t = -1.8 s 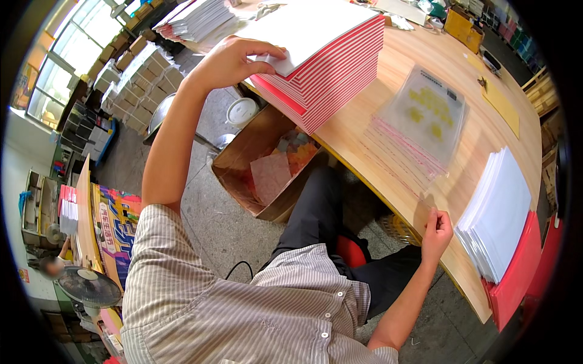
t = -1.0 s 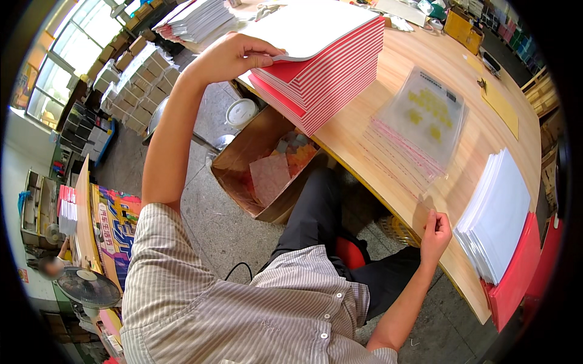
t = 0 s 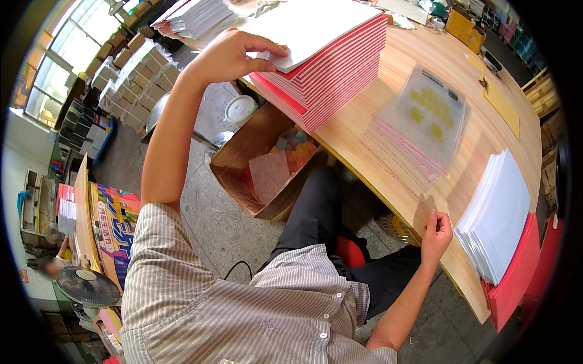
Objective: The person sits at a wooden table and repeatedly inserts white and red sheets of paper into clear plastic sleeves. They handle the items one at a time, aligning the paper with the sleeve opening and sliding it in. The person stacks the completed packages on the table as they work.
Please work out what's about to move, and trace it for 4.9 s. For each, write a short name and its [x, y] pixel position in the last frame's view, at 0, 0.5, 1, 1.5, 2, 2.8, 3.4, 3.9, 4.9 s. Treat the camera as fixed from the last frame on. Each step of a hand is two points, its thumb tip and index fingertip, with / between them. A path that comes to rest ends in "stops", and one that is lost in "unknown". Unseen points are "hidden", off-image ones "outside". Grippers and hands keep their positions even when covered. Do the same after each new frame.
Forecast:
bunch of white paper sheets: [307, 25] [306, 25] [304, 31] [294, 41] [295, 46] [300, 47] [297, 48] [300, 38] [320, 9]
left hand: [270, 66]/[284, 52] [269, 63]/[283, 52] [272, 60]/[286, 51] [278, 61]/[286, 53] [280, 61]/[287, 54] [281, 64]/[287, 54] [277, 62]/[285, 54] [281, 70]/[291, 53] [264, 26]/[275, 12]
right hand: [435, 210]/[430, 222] [436, 210]/[431, 221] [335, 148]/[347, 114] [286, 111]/[302, 66] [289, 111]/[304, 66] [286, 109]/[302, 65] [290, 104]/[303, 69] [286, 104]/[297, 68] [362, 195]/[398, 163]

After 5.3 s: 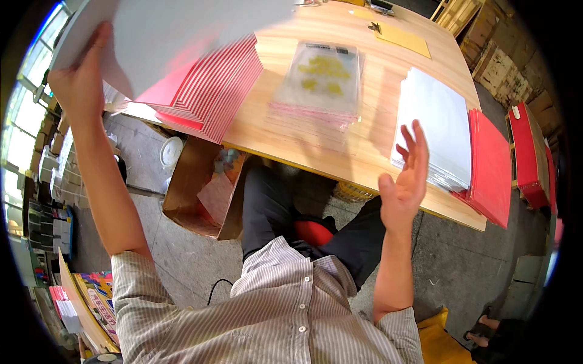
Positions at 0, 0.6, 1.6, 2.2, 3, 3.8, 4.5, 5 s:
bunch of white paper sheets: [169, 27] [323, 167] [319, 138] [323, 187] [353, 224] hidden hidden [362, 222]
left hand: [108, 30]/[99, 28] [259, 149]/[265, 141] [269, 133]/[268, 120] [268, 172]/[267, 148] [306, 106]/[308, 100] [304, 109]/[304, 105] [303, 101]/[303, 100] [300, 97]/[303, 95]
right hand: [375, 172]/[418, 126] [368, 194]/[371, 180] [361, 165]/[366, 152] [368, 216]/[372, 198] [386, 266]/[395, 250] unknown

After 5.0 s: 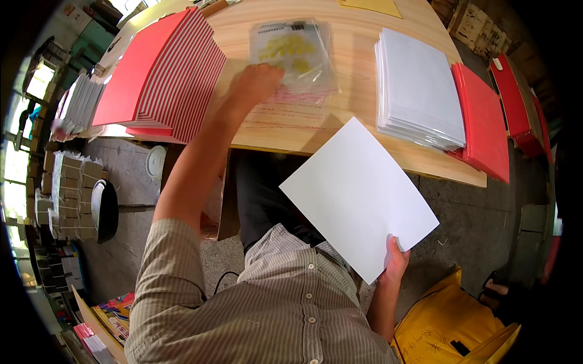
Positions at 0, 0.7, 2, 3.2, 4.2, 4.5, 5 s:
bunch of white paper sheets: [360, 197] [385, 229] [346, 220] [368, 213] [367, 209] stops
clear plastic sleeve with yellow print: [288, 56] [284, 102] [291, 116] [295, 129] [296, 125] [293, 127] [291, 127]
left hand: [273, 80]/[276, 77] [289, 161]/[294, 141] [294, 162]/[295, 159] [298, 183]/[307, 176] [296, 180]/[306, 172] [274, 180]/[275, 171] [305, 204]/[302, 175]
right hand: [392, 237]/[397, 223] [414, 263]/[417, 249] [387, 251]/[392, 235] [397, 253]/[401, 240] [394, 248]/[397, 237] [395, 248]/[397, 237] [398, 244]/[399, 232]

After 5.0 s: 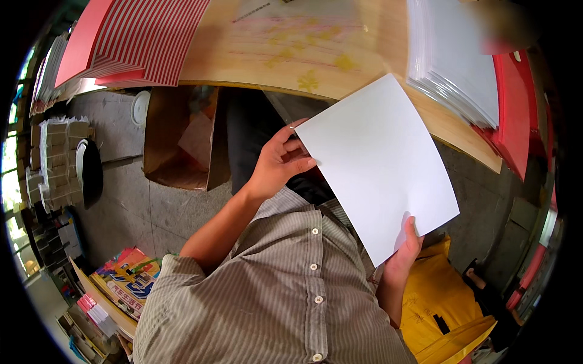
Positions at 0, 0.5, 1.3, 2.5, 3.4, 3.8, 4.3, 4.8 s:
bunch of white paper sheets: [381, 167] [372, 167] [363, 162] [362, 172] [372, 162] [365, 158] [365, 152] [357, 146]
clear plastic sleeve with yellow print: [301, 62] [301, 63] [293, 52] [296, 60] [312, 62] [314, 65] [325, 81] [329, 86]
left hand: [312, 160]/[309, 122] [300, 144]/[301, 121] [298, 121]/[314, 115] [328, 128]/[348, 128] [320, 129]/[342, 129] [328, 139]/[348, 142] [349, 168]/[363, 174] [338, 154]/[352, 154]
right hand: [411, 217]/[412, 202] [406, 215]/[405, 200] [397, 211]/[390, 194] [396, 223]/[388, 209] [400, 217]/[392, 201] [394, 209]/[389, 197] [390, 203]/[387, 190] [396, 210]/[389, 198]

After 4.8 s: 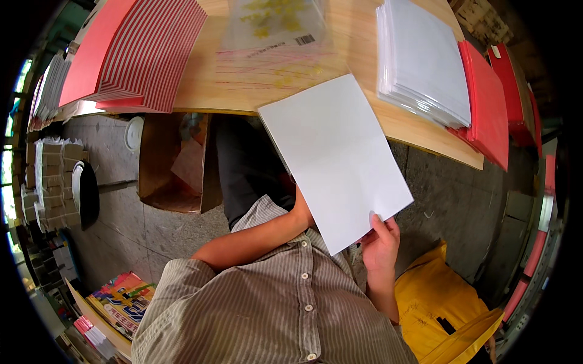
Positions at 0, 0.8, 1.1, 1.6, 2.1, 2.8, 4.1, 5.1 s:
bunch of white paper sheets: [336, 160] [339, 125] [337, 121] [335, 102] [322, 87] [313, 87] [313, 86] [326, 80]
clear plastic sleeve with yellow print: [308, 107] [326, 109] [329, 110] [335, 103] [322, 94] [313, 96] [313, 93] [328, 87]
thin adhesive backing strip: hidden hidden hidden hidden [329, 162] [318, 160] [302, 162] [179, 170]
left hand: [320, 170]/[334, 169] [335, 184]/[338, 177] [332, 184]/[338, 178] [333, 186]/[340, 184] [314, 157]/[322, 164] [324, 191]/[327, 198] [364, 155]/[368, 152] [174, 188]/[173, 189]
right hand: [377, 215]/[371, 205] [367, 182]/[360, 175] [360, 177]/[355, 166] [359, 155]/[354, 143] [336, 131]/[332, 125] [370, 159]/[365, 153] [377, 149]/[369, 149] [395, 145]/[389, 149]

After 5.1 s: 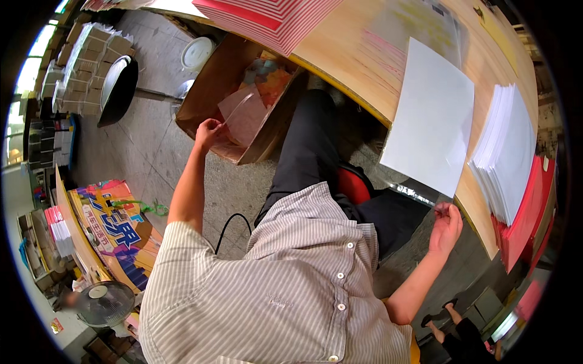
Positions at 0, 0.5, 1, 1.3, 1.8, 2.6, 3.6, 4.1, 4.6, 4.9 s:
left hand: [222, 126]/[221, 126] [226, 117]/[223, 109] [215, 109]/[212, 101] [333, 172]/[353, 149] [381, 167]/[387, 166] [382, 154]/[381, 149] [377, 143]/[369, 133] [384, 143]/[381, 152] [392, 142]/[394, 140] [394, 144]/[398, 128]
right hand: [453, 207]/[447, 207] [453, 212]/[446, 210] [451, 209]/[444, 208] [452, 206]/[444, 205] [430, 209]/[451, 193] [448, 187]/[450, 186] [455, 178]/[460, 178] [420, 179]/[428, 169] [421, 197]/[416, 191] [430, 170]/[424, 168]

